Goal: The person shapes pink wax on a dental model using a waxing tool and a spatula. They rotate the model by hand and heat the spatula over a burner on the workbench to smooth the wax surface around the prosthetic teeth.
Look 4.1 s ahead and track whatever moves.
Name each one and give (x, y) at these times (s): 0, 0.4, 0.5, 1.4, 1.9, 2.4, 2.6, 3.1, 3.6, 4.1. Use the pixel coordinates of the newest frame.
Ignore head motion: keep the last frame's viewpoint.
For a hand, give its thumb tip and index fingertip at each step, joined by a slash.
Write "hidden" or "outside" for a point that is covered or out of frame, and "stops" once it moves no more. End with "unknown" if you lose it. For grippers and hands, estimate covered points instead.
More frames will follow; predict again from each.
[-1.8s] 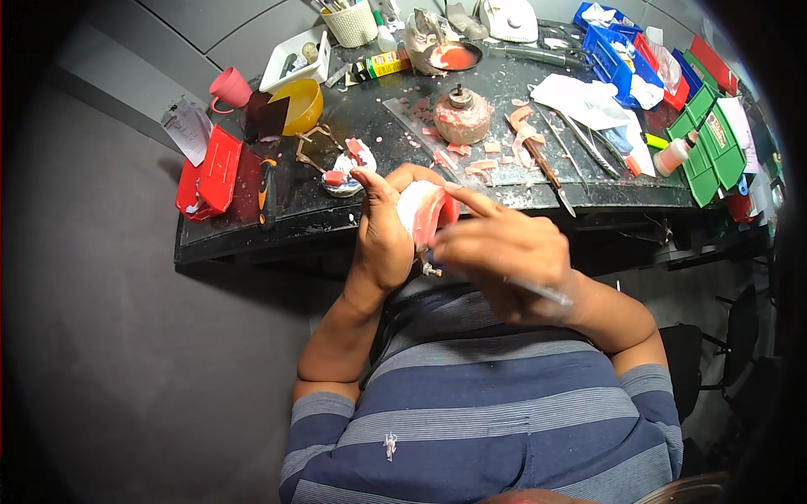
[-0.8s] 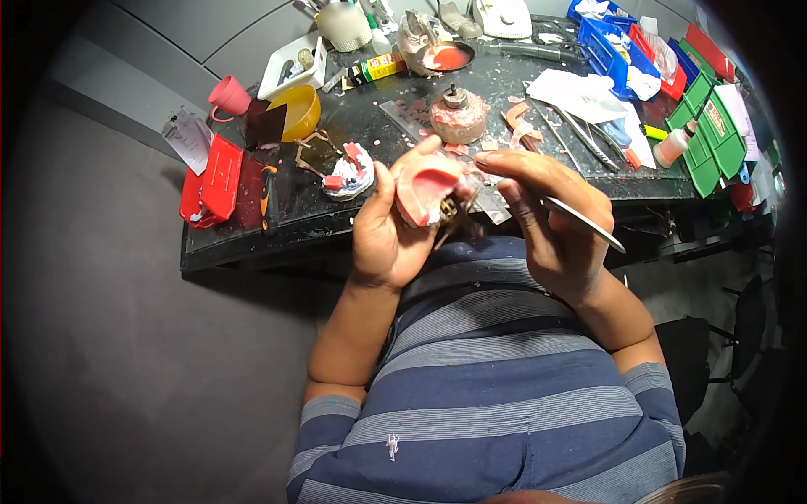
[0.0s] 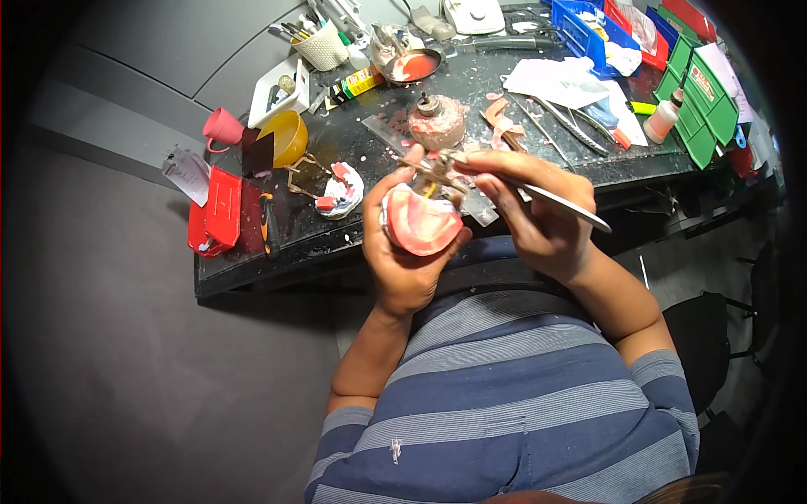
pink wax dental model on articulator: (421, 219) (403, 226) (402, 228) (394, 225) (390, 225) (392, 232) (390, 233) (399, 208) (425, 214) (419, 246)
flat-handled metal scalpel: (535, 192) (521, 269) (514, 285) (534, 234) (531, 221) (520, 255) (518, 253) (559, 203) (532, 268) (597, 262)
left hand: (473, 238)/(411, 175) (438, 221)/(380, 193) (439, 221)/(377, 194) (446, 223)/(366, 193) (451, 225)/(373, 188) (449, 242)/(371, 196) (452, 241)/(378, 193) (436, 229)/(386, 172) (393, 224)/(442, 199) (329, 254)/(446, 207)
right hand: (477, 189)/(469, 164) (465, 246)/(452, 226) (461, 255)/(447, 236) (479, 235)/(471, 223) (482, 222)/(475, 197) (463, 243)/(449, 226) (462, 242)/(449, 224) (522, 197)/(506, 176) (475, 249)/(447, 211) (551, 283)/(492, 219)

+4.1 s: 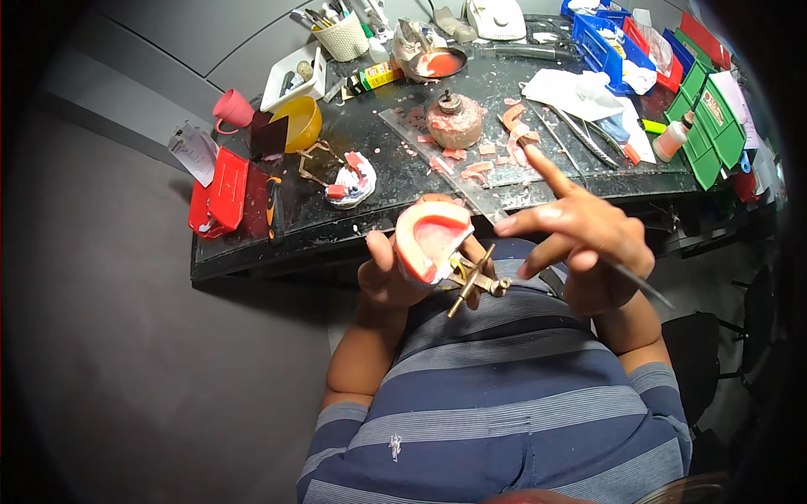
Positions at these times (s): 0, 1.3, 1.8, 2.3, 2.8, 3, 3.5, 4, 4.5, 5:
pink wax dental model on articulator: (434, 239) (432, 222) (422, 222) (419, 224) (416, 225) (419, 225) (420, 213) (430, 216) (433, 218) (438, 223)
flat-handled metal scalpel: (613, 263) (541, 261) (532, 285) (521, 288) (521, 277) (517, 287) (551, 227) (533, 270) (520, 282) (526, 282)
left hand: (342, 240)/(463, 204) (473, 231)/(400, 217) (459, 218)/(392, 233) (453, 217)/(397, 241) (461, 221)/(398, 244) (466, 224)/(400, 244) (459, 219)/(397, 222) (459, 239)/(399, 215) (451, 237)/(403, 219) (451, 249)/(412, 213)
right hand: (570, 280)/(515, 216) (485, 246)/(480, 226) (478, 252)/(472, 231) (466, 258)/(458, 243) (462, 258)/(456, 238) (464, 258)/(455, 241) (498, 232)/(494, 217) (474, 257)/(468, 232) (468, 261)/(461, 245) (474, 264)/(471, 248)

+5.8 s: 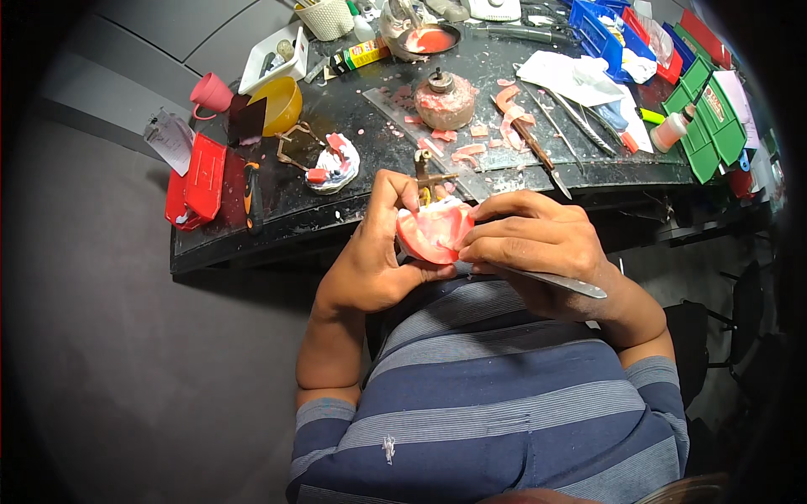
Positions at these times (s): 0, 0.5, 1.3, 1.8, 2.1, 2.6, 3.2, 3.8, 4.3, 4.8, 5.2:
pink wax dental model on articulator: (435, 231) (438, 243) (430, 220) (425, 214) (423, 212) (433, 216) (431, 213) (427, 208) (425, 205) (410, 200) (413, 204)
flat-handled metal scalpel: (530, 273) (566, 232) (543, 227) (539, 218) (536, 209) (544, 233) (536, 253) (535, 249) (530, 260) (585, 173) (533, 248)
left hand: (453, 276)/(421, 203) (451, 291)/(427, 212) (461, 222)/(401, 219) (447, 214)/(400, 215) (443, 210)/(399, 211) (464, 250)/(412, 181) (452, 238)/(408, 191) (442, 228)/(403, 191) (439, 219)/(402, 207) (456, 229)/(397, 178) (461, 230)/(395, 183)
right hand: (489, 270)/(475, 250) (517, 215)/(504, 189) (481, 221)/(474, 207) (480, 216)/(471, 199) (486, 211)/(471, 201) (489, 230)/(481, 216) (483, 233)/(474, 224) (479, 232)/(472, 218) (474, 239)/(465, 226) (554, 179)/(544, 164) (477, 231)/(462, 212)

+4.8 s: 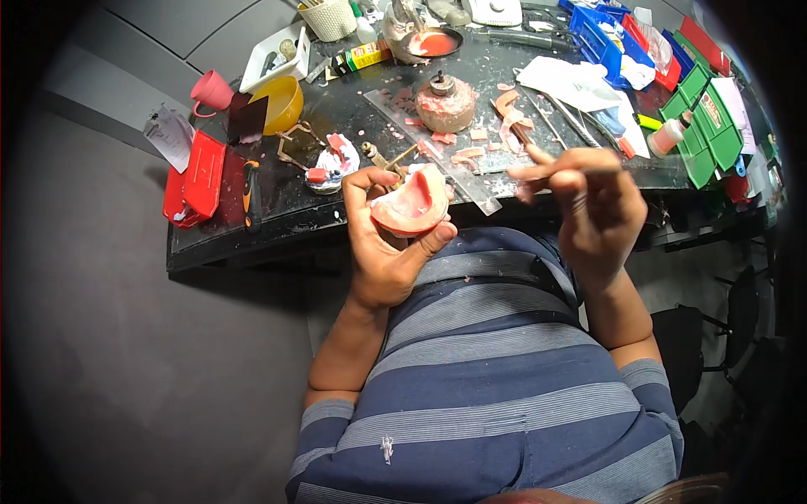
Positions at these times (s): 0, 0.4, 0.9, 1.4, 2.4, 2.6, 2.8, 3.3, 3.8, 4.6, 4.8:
pink wax dental model on articulator: (410, 202) (413, 205) (415, 205) (416, 205) (409, 195) (404, 197) (407, 197) (413, 191) (426, 213) stops
flat-handled metal scalpel: (583, 176) (531, 250) (520, 260) (520, 261) (532, 122) stops
thin double-ended metal wax carver: (549, 127) (549, 127) (549, 127) (549, 127) (549, 127) (555, 131) (580, 129) (631, 118) (529, 225) (525, 218) (520, 222)
left hand: (455, 230)/(396, 180) (459, 232)/(395, 184) (442, 218)/(396, 191) (431, 215)/(402, 193) (436, 227)/(384, 143) (435, 229)/(387, 149) (429, 229)/(393, 152) (417, 228)/(280, 168) (462, 264)/(383, 162) (464, 261)/(392, 174) (463, 260)/(387, 172)
right hand: (552, 182)/(542, 167) (475, 232)/(462, 213) (474, 235)/(459, 220) (470, 242)/(456, 225) (567, 152)/(581, 152) (575, 157)/(579, 157) (601, 156)/(597, 153) (597, 152)/(599, 144) (479, 226)/(471, 206) (473, 227)/(466, 213) (470, 228)/(463, 213)

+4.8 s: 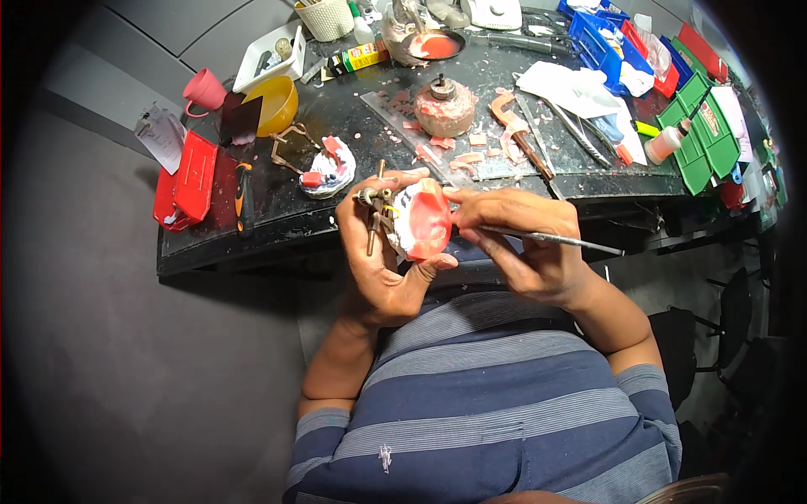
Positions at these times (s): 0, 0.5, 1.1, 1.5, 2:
pink wax dental model on articulator: (420, 220) (421, 220) (397, 229) (406, 221) (406, 225)
thin double-ended metal wax carver: (531, 236) (533, 226) (608, 169) (527, 244) (520, 265)
left hand: (463, 268)/(387, 178) (461, 264)/(386, 175) (322, 194)/(411, 157) (320, 210)/(374, 168) (365, 245)/(365, 199)
right hand: (470, 236)/(463, 221) (475, 235)/(467, 226) (552, 157)/(547, 144) (463, 233)/(457, 217) (455, 249)/(445, 234)

